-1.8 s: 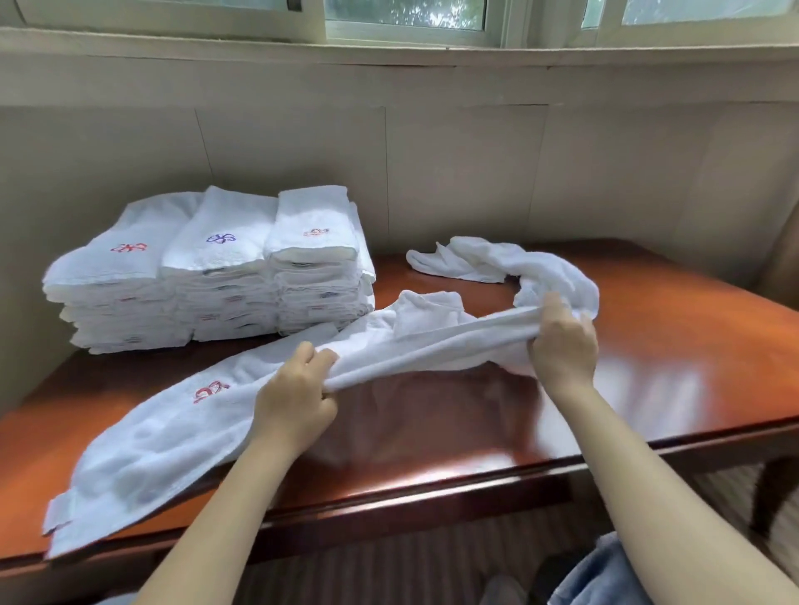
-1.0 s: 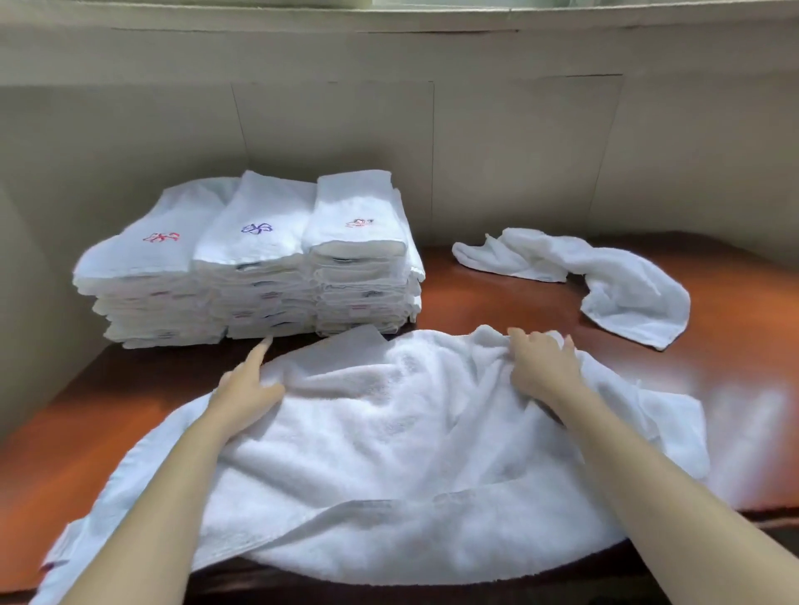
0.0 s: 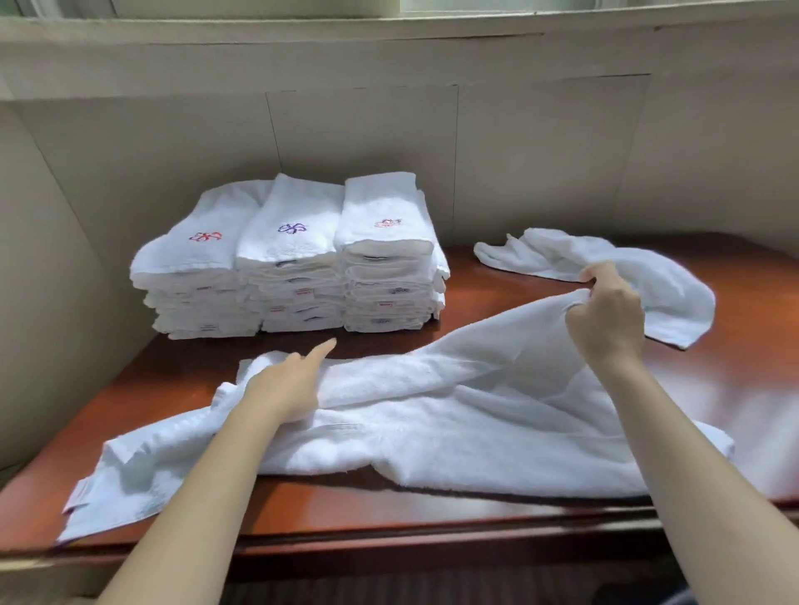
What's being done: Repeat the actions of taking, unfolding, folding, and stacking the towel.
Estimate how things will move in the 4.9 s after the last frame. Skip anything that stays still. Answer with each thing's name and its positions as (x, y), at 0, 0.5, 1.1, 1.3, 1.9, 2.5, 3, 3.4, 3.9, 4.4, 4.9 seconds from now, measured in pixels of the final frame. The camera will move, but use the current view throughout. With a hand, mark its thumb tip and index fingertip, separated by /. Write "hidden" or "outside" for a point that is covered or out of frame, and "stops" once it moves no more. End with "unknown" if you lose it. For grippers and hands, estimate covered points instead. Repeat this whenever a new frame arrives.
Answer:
white towel with red flower: (424, 418) (438, 400) (456, 379) (466, 388) (414, 407) (408, 399) (420, 451) (429, 461) (431, 454) (437, 446) (444, 449)
left hand: (307, 381)/(334, 333) (230, 352)/(288, 325) (136, 261)/(129, 277) (117, 271)/(111, 252) (240, 282)/(255, 258) (205, 294)/(216, 283) (155, 402)/(191, 373) (117, 461)/(144, 412) (164, 404)/(196, 369) (160, 410)/(200, 378) (189, 399)/(198, 384)
right hand: (598, 308)/(586, 279) (641, 274)/(625, 256) (786, 156)/(780, 155) outside (632, 194)/(630, 199) (586, 251)/(590, 262) (633, 366)/(628, 347) (657, 395)/(651, 388) (657, 355)/(645, 347) (667, 372)/(650, 356) (694, 376)/(681, 358)

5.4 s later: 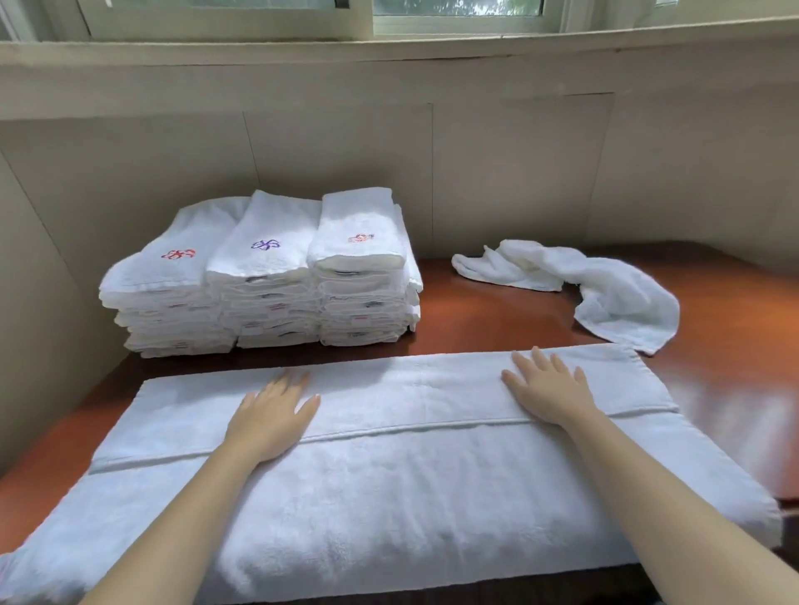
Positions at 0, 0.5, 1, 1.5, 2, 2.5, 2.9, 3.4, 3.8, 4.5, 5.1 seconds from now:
white towel with red flower: (406, 455) (406, 455) (406, 455) (412, 422) (387, 402) (400, 400) (393, 401) (386, 400) (398, 397) (391, 402) (404, 402)
left hand: (313, 395)/(306, 367) (262, 391)/(254, 372) outside/(339, 543) (143, 447)/(160, 423) (130, 409)/(121, 431) (131, 407)/(122, 394) (309, 380)/(311, 375) (382, 372)/(371, 354) (377, 363)/(374, 361) (364, 367)/(363, 369) (407, 377)/(419, 365)
right hand: (506, 370)/(513, 352) (557, 362)/(570, 355) (427, 597)/(377, 526) (479, 389)/(466, 382) (453, 353)/(455, 363) (448, 354)/(452, 346) (536, 367)/(527, 352) (670, 380)/(676, 364) (637, 352)/(664, 369) (663, 379)/(669, 364) (593, 362)/(569, 338)

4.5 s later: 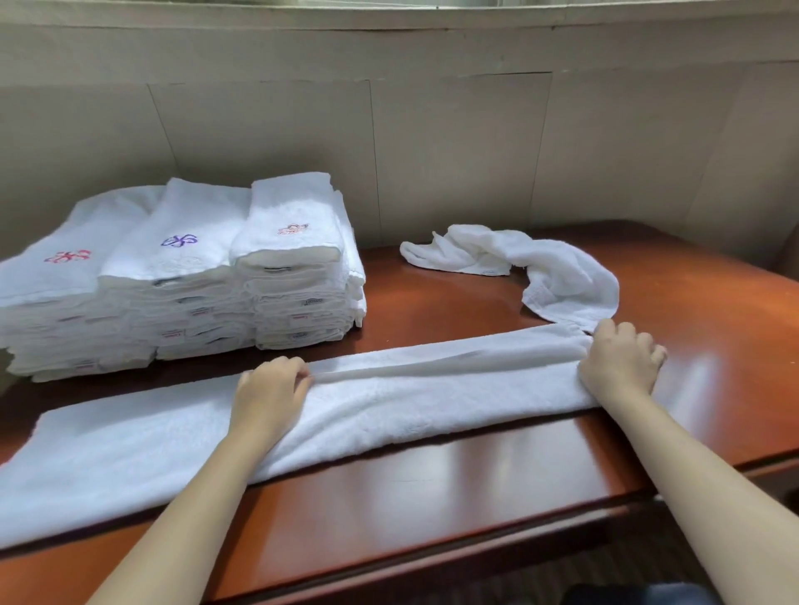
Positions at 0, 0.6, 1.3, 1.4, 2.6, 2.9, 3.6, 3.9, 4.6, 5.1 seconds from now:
white towel with red flower: (337, 408) (352, 406) (351, 408) (353, 407) (369, 401) (368, 402) (390, 400) (419, 386) (480, 379) (469, 380)
left hand: (305, 372)/(304, 374) (352, 379)/(365, 364) (351, 380)/(363, 364) (354, 383)/(360, 368) (41, 481)/outside (49, 431)/(19, 416) (178, 392)/(194, 391) (262, 384)/(249, 371) (384, 382)/(376, 389) (382, 387)/(366, 388)
right hand: (607, 358)/(612, 343) (541, 346)/(518, 324) (551, 343)/(585, 333) (515, 340)/(542, 322) (250, 437)/(252, 403) (247, 428)/(253, 406) (320, 393)/(322, 391) (437, 321)/(442, 326) (589, 329)/(597, 343) (578, 305)/(588, 322)

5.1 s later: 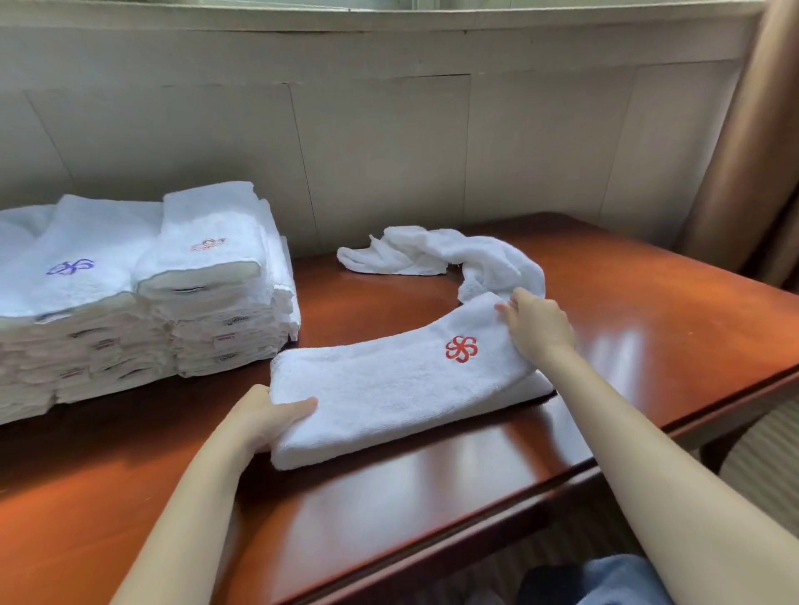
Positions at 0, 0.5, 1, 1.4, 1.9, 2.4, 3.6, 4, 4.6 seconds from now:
white towel with red flower: (406, 384) (383, 395) (319, 435) (296, 496) (190, 356) (187, 183) (212, 226) (201, 221) (201, 220)
left hand: (317, 402)/(300, 406) (280, 413)/(261, 400) (180, 429)/(161, 441) (174, 444)/(176, 441) (31, 198)/(55, 188) (86, 53)/(90, 48) (150, 237)/(138, 240) (140, 255)/(140, 249) (226, 269)/(248, 277)
right hand: (503, 298)/(514, 314) (501, 348)/(496, 322) (389, 385)/(405, 386) (280, 406)/(294, 398) (202, 214)/(197, 237) (184, 78)/(184, 87) (229, 201)/(240, 214) (250, 240)/(258, 240) (359, 297)/(360, 300)

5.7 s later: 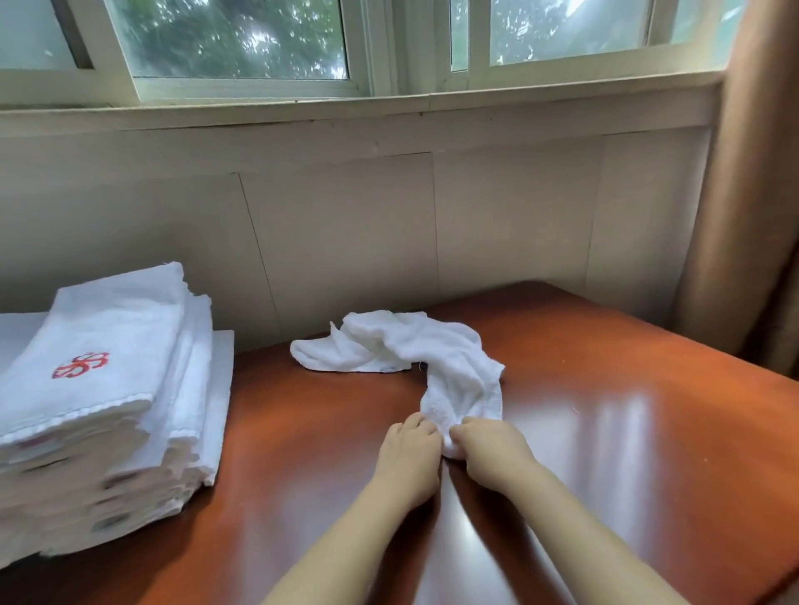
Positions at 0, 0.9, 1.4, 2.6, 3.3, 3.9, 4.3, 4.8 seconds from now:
white towel with purple flower: (431, 352) (384, 424) (317, 481) (276, 549) (161, 588) (156, 600) outside (120, 593)
left hand: (425, 446)/(437, 434) outside/(315, 602) outside outside outside outside outside outside
right hand: (463, 442)/(452, 443) outside outside outside outside/(300, 593) outside outside (292, 538)/(286, 496)

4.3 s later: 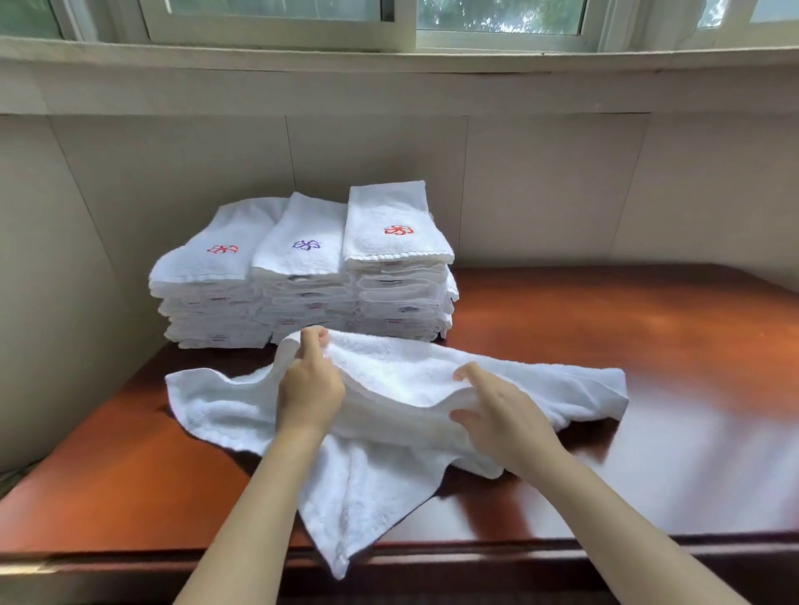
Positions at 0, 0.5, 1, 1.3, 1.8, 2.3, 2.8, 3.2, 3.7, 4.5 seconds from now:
white towel with purple flower: (387, 412) (380, 388) (407, 259) (418, 300) (441, 269) (452, 316) (445, 447) (451, 453) (428, 456) (449, 443)
left hand: (319, 361)/(323, 336) (281, 338)/(296, 290) (188, 129)/(162, 36) (153, 124)/(125, 20) (56, 29)/outside (184, 53)/(170, 48) (348, 389)/(350, 361) (384, 411)/(378, 406) (292, 417)/(276, 393) (272, 406)/(230, 380)
right hand: (448, 405)/(453, 371) (573, 348)/(561, 328) (742, 79)/(717, 99) outside/(788, 33) outside outside (542, 349)/(537, 331) (535, 403)/(530, 385) (535, 399)/(530, 394) (337, 445)/(332, 413)

